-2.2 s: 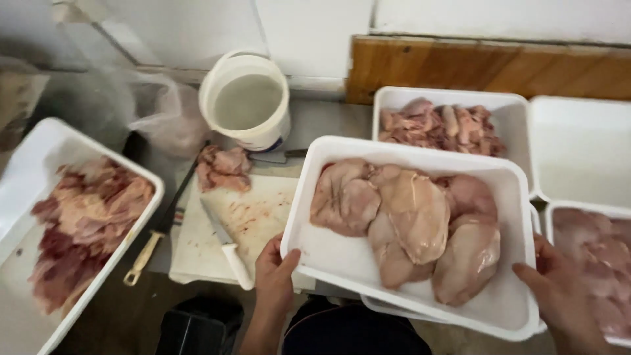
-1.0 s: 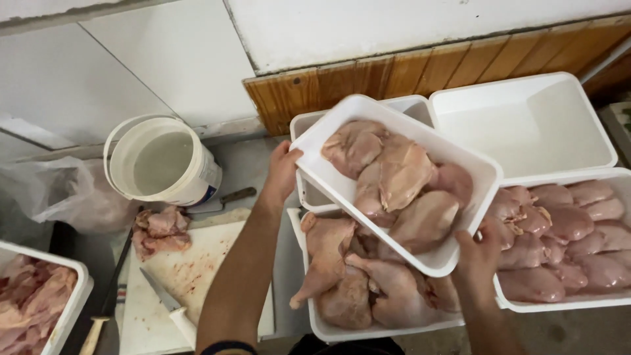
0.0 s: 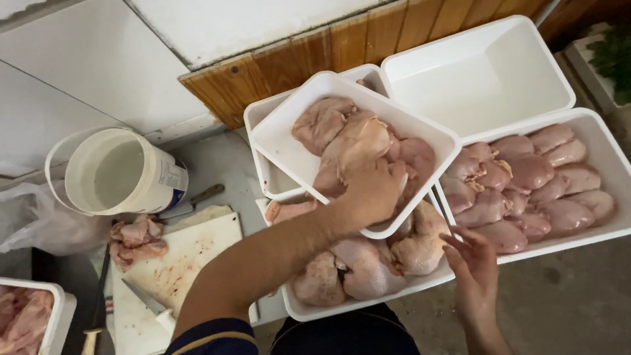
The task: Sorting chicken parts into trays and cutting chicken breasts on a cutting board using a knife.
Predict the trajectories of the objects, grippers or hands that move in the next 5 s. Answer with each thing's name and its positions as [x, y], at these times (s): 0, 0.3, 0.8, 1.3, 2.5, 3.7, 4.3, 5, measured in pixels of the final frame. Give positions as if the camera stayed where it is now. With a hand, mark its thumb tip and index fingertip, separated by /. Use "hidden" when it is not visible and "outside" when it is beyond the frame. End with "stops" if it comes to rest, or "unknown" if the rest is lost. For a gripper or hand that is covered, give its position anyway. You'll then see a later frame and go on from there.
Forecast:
large white-handled butcher knife: hidden hidden hidden [231, 194] [211, 200] [203, 340] outside outside
honing steel with cream handle: [99, 301] [99, 301] [99, 301] [99, 301] [112, 316] outside [199, 332] [195, 331]
small white-handled knife: [154, 306] [154, 306] [154, 306] [154, 306] [102, 313] [123, 314] stops
pink skinless chicken breast: hidden [380, 175] [245, 228] [220, 297] [214, 289] stops
left hand: [398, 194]/[399, 169] [381, 186]/[387, 158] [231, 214]/[232, 216] [204, 281]/[211, 273] outside/[68, 353] outside outside outside
right hand: [450, 249]/[461, 232] [461, 257]/[472, 241] [439, 254]/[444, 241] [292, 308]/[288, 300] [248, 232]/[258, 211] outside outside outside

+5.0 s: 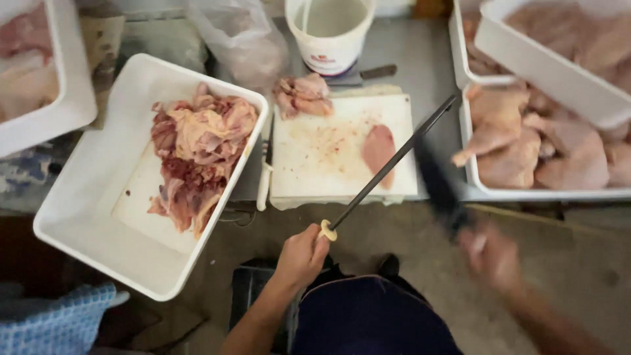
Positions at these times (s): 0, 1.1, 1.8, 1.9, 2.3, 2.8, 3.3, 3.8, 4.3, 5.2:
large white-handled butcher knife: [441, 192] [470, 151] [453, 144] [401, 266] [478, 185] [496, 91] [473, 83] [454, 90] [440, 138] [393, 243]
honing steel with cream handle: [380, 176] [382, 196] [403, 197] [389, 177] [401, 183] [392, 198] [372, 210] [356, 200] [367, 192] [299, 180]
left hand: [326, 239]/[317, 249] [326, 248]/[316, 260] [343, 251]/[334, 265] [333, 249]/[327, 263] [332, 239]/[330, 246] [336, 246]/[329, 252] [324, 256]/[315, 265] [313, 255]/[307, 268] [315, 254]/[312, 262] [278, 241]/[281, 247]
right hand: [465, 241]/[475, 243] [482, 220]/[495, 229] [464, 220]/[471, 225] [441, 285]/[451, 287] [464, 203]/[467, 218] [492, 178]/[506, 167] [444, 176]/[488, 190] [471, 178]/[488, 163] [451, 193]/[454, 218] [429, 274]/[436, 271]

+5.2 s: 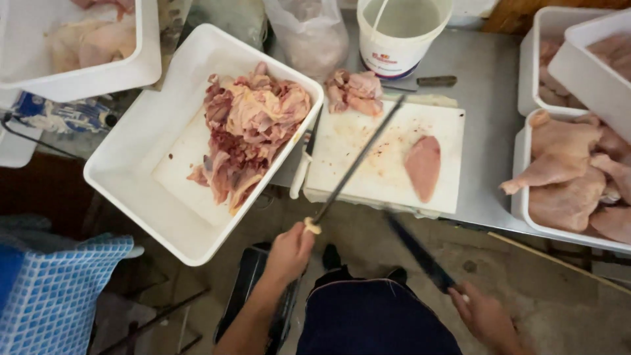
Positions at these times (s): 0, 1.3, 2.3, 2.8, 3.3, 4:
large white-handled butcher knife: [424, 258] [492, 283] [462, 167] [451, 175] [428, 192] [406, 232]
honing steel with cream handle: [347, 177] [364, 118] stops
pink skinless chicken breast: [423, 167] [426, 173] [446, 163] [440, 165] [444, 165] [440, 168]
left hand: [309, 233]/[310, 240] [437, 155]/[429, 166] [445, 193]/[453, 162] [445, 200]/[450, 160] [443, 204]/[450, 159] [440, 183]/[446, 155]
right hand: [451, 297]/[459, 295] [481, 326]/[472, 331] [453, 190]/[455, 201] [438, 196]/[445, 211] [412, 212]/[425, 221] [402, 261]/[419, 259]

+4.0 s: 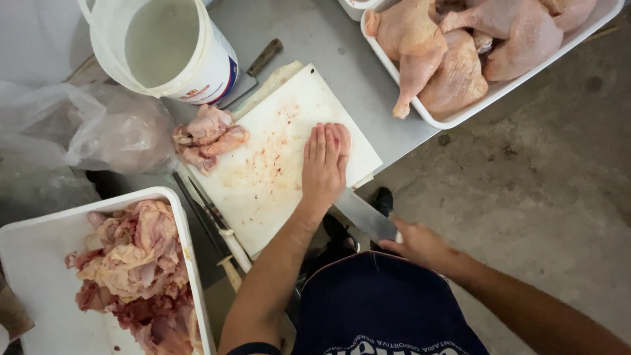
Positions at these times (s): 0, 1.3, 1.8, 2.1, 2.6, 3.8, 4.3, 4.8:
large white-handled butcher knife: [363, 214] [381, 211] [358, 126] [357, 124] [356, 164] [353, 194] [376, 221] [408, 197]
pink skinless chicken breast: [337, 143] [326, 157] [331, 156] [337, 143] [339, 143] [329, 149] stops
thin chicken slice: hidden hidden hidden hidden hidden [302, 159] [287, 168] [276, 129]
left hand: [349, 157]/[331, 130] [280, 136]/[270, 122] [325, 155]/[315, 139] [368, 162]/[337, 133] [373, 164]/[336, 130] [293, 162]/[295, 169] [278, 170]/[279, 161] [320, 124]/[320, 110]
right hand: [379, 245]/[392, 223] [405, 259]/[420, 248] [368, 162]/[385, 165] [367, 158]/[384, 163] [367, 194]/[381, 184] [370, 228]/[385, 222] [403, 257]/[413, 246] [430, 250]/[446, 250]

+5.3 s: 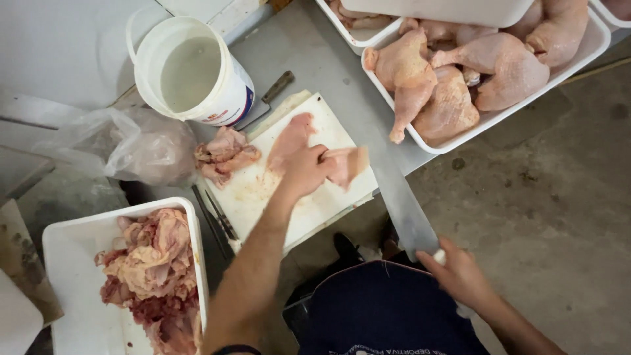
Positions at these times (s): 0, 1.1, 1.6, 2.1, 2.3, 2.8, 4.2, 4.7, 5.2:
large white-handled butcher knife: [404, 207] [358, 189] [350, 207] [361, 241] [383, 261] [362, 235] [501, 193] [500, 182] [500, 171]
pink skinless chicken breast: [345, 165] [338, 166] [346, 172] [346, 165] [345, 169] [343, 168] hidden hidden [290, 143]
left hand: [330, 162]/[327, 173] [354, 193]/[327, 158] [355, 195]/[327, 158] [342, 186]/[324, 161] [330, 185]/[321, 163] [310, 173]/[308, 171] outside outside outside
right hand: [420, 254]/[427, 254] [359, 220]/[370, 232] [347, 238]/[358, 249] [369, 278]/[379, 271] [398, 295]/[404, 294] [380, 267]/[387, 268] [508, 244]/[515, 237] unknown

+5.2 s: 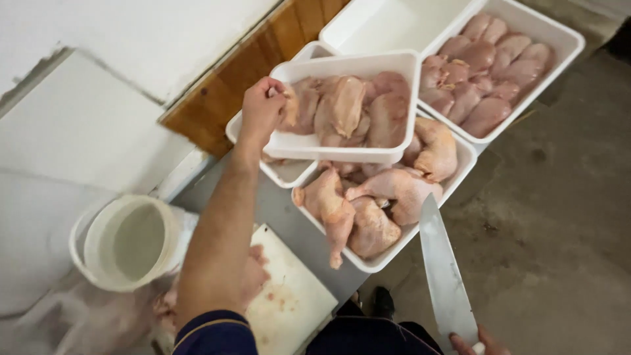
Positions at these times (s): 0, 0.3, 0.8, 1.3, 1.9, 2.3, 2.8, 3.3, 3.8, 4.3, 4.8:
large white-handled butcher knife: [433, 276] [430, 270] [398, 288] [392, 310] [314, 302] [317, 307] [322, 331] outside outside outside outside
small pale chicken piece: [289, 106] [238, 215] [267, 314] [275, 321] [290, 315] [287, 314] [289, 315] [300, 308] [297, 306] stops
left hand: [280, 104]/[283, 98] [223, 214]/[226, 206] [251, 303]/[248, 294] [275, 312]/[270, 327] [286, 328]/[272, 316] [314, 323]/[279, 300] [318, 326]/[280, 297] [316, 322]/[281, 298] [297, 325]/[286, 301] [273, 321]/[269, 315] [287, 317]/[293, 312]

